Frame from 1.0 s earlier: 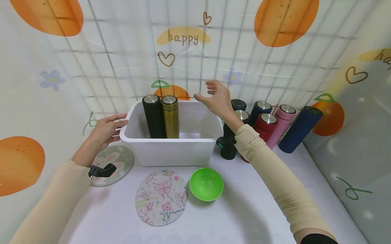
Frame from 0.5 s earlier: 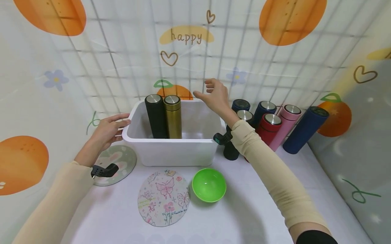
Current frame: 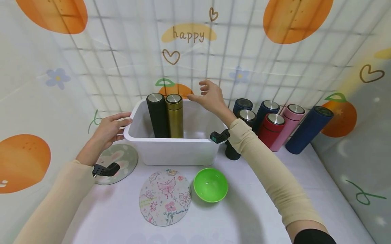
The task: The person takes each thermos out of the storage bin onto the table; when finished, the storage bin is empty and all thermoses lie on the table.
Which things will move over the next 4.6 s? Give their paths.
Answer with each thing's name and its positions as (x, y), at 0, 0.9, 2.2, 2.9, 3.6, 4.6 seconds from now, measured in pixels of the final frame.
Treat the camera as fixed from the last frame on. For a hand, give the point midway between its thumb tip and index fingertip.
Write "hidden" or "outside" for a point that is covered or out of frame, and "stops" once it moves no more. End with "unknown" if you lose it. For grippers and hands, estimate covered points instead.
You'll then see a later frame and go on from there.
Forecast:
gold thermos: (175, 117) (175, 117) (177, 119) (179, 113) (183, 107) (208, 106)
right hand: (192, 90) (176, 99) (172, 105) (175, 96) (184, 92) (219, 94)

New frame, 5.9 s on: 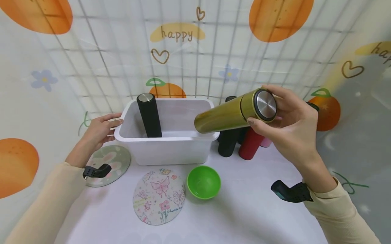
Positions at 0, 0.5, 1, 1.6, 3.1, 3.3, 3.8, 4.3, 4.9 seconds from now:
gold thermos: (235, 113) (276, 119) (303, 129) (297, 140) (287, 147) (286, 146) (284, 142) (283, 139) (282, 138)
right hand: (256, 106) (277, 114) (293, 126) (300, 139) (294, 133) (293, 130) (291, 126) (288, 121) (287, 120)

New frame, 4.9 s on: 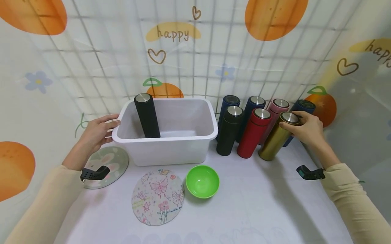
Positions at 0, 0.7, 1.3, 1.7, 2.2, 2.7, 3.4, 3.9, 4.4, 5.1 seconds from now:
right hand: (284, 118) (292, 110) (285, 106) (267, 111) (245, 112) (226, 109) (208, 103) (201, 96) (192, 95) (178, 93)

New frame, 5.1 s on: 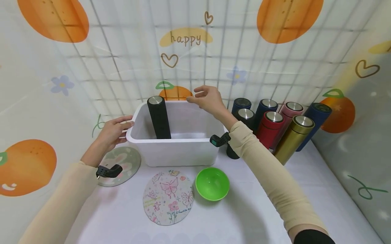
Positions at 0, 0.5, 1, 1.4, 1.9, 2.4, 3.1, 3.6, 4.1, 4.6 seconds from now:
black thermos: (159, 118) (159, 118) (159, 118) (159, 118) (159, 118) (161, 119) (162, 119) (163, 112) (168, 104) (173, 101)
right hand: (189, 96) (181, 97) (172, 98) (166, 101) (161, 101) (157, 103) (156, 105) (159, 94) (166, 88) (174, 86)

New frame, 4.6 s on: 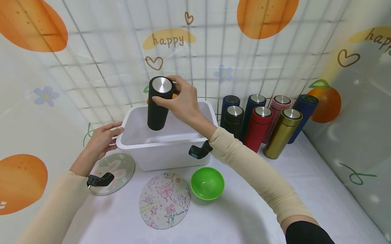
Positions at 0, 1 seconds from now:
black thermos: (159, 104) (171, 97)
right hand: (158, 88) (177, 83)

